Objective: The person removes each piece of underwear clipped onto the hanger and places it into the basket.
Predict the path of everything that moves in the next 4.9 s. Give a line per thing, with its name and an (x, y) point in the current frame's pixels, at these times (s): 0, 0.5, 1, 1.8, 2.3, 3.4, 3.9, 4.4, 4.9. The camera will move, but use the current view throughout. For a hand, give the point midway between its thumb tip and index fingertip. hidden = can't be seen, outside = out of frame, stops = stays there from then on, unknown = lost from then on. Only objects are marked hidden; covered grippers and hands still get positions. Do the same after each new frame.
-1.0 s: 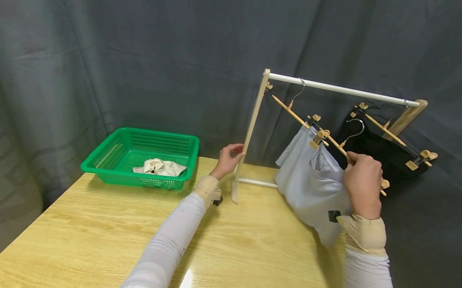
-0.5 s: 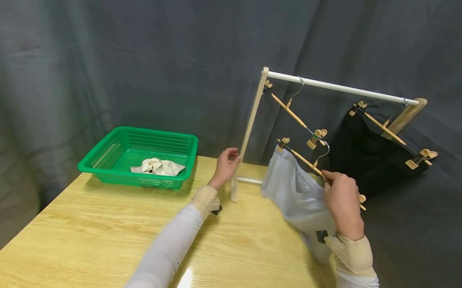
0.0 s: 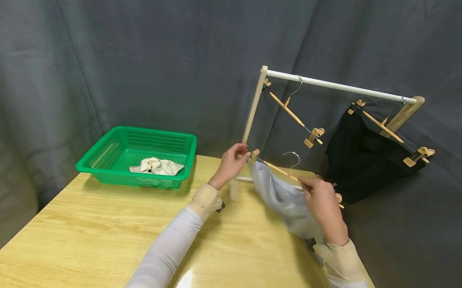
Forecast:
light blue underwear: (287, 200) (274, 198) (257, 195) (239, 182) (231, 181) (230, 181) (229, 181) (228, 183) (226, 190)
wooden clip hanger: (290, 176) (276, 173) (261, 170) (237, 155) (235, 155) (235, 156) (238, 158) stops
left hand: (252, 151) (241, 161) (224, 157) (201, 150) (195, 146) (198, 151) (202, 151) (201, 153) (202, 149)
right hand: (305, 184) (291, 177) (278, 176) (267, 158) (259, 159) (257, 161) (248, 161) (243, 164) (243, 165)

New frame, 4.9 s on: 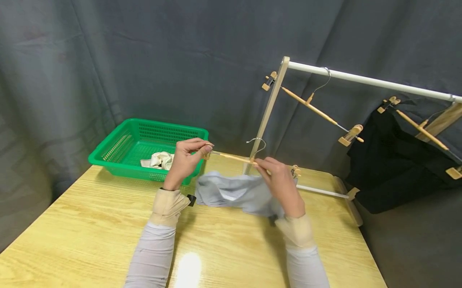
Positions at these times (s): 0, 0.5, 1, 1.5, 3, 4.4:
light blue underwear: (238, 192) (240, 197) (241, 196) (242, 196) (246, 195) (247, 203)
wooden clip hanger: (250, 161) (250, 162) (247, 163) (246, 164) (233, 156) (240, 160)
left hand: (214, 147) (216, 144) (244, 160) (243, 166) (230, 158) (236, 161)
right hand: (258, 166) (257, 167) (254, 166) (254, 167) (280, 163) (268, 161)

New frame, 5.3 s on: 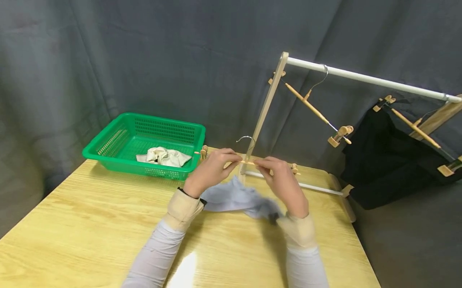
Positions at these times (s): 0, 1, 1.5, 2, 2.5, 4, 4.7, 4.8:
wooden clip hanger: (244, 162) (286, 172) (300, 175) (331, 170) (366, 137) (366, 117) (361, 116) (360, 115)
left hand: (244, 164) (254, 139) (258, 138) (258, 139) (258, 140) stops
right hand: (258, 167) (298, 177) (314, 181) (343, 176) (382, 141) (380, 123) (371, 121) (369, 119)

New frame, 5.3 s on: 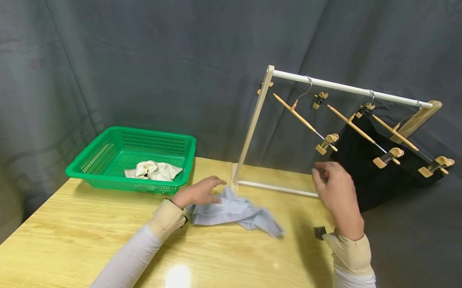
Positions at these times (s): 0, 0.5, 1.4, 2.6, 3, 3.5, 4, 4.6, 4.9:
light blue underwear: (235, 211) (229, 210) (224, 213) (220, 197) (218, 181) (203, 167) (173, 155) (163, 154) (163, 159)
left hand: (226, 193) (213, 208) (231, 209) (225, 192) (221, 178) (205, 163) (173, 151) (162, 148) (164, 154)
right hand: (318, 169) (262, 215) (226, 212) (222, 197) (220, 183) (204, 168) (175, 158) (164, 154) (165, 162)

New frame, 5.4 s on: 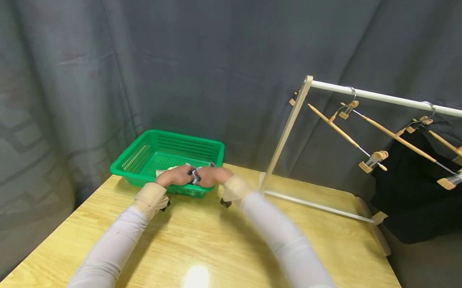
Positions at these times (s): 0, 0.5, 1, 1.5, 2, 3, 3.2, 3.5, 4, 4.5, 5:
light blue underwear: (196, 175) (197, 173) (206, 171) (195, 175) stops
black underwear: (417, 192) (417, 192) (417, 192) (417, 192) (417, 192) (417, 192) (432, 192) (417, 182) (443, 197) (413, 182) (418, 182)
left hand: (195, 179) (195, 171) (207, 169) (246, 174) (266, 168) (272, 167) stops
right hand: (198, 185) (199, 185) (207, 185) (251, 199) (331, 204) outside outside outside outside outside outside

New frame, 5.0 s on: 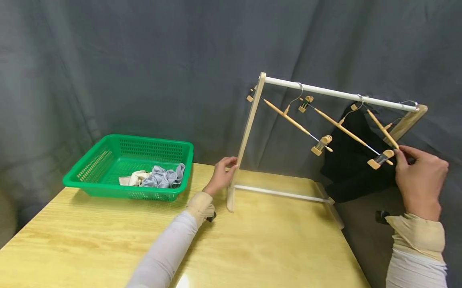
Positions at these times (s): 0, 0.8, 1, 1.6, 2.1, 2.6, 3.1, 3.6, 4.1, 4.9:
black underwear: (357, 162) (335, 179) (322, 186) (301, 196) (287, 203) (287, 209) (281, 212) (265, 212) (253, 210) (236, 207)
wooden clip hanger: (384, 130) (356, 155) (341, 162) (304, 170) (283, 175) (282, 179) (278, 183) (261, 185) (254, 183) (243, 177)
left hand: (240, 163) (241, 162) (240, 163) (240, 163) (240, 165) (239, 166) (236, 165) (221, 167) (217, 166) (207, 164)
right hand: (409, 147) (375, 172) (362, 180) (332, 188) (312, 193) (314, 197) (309, 199) (294, 197) (286, 196) (258, 183)

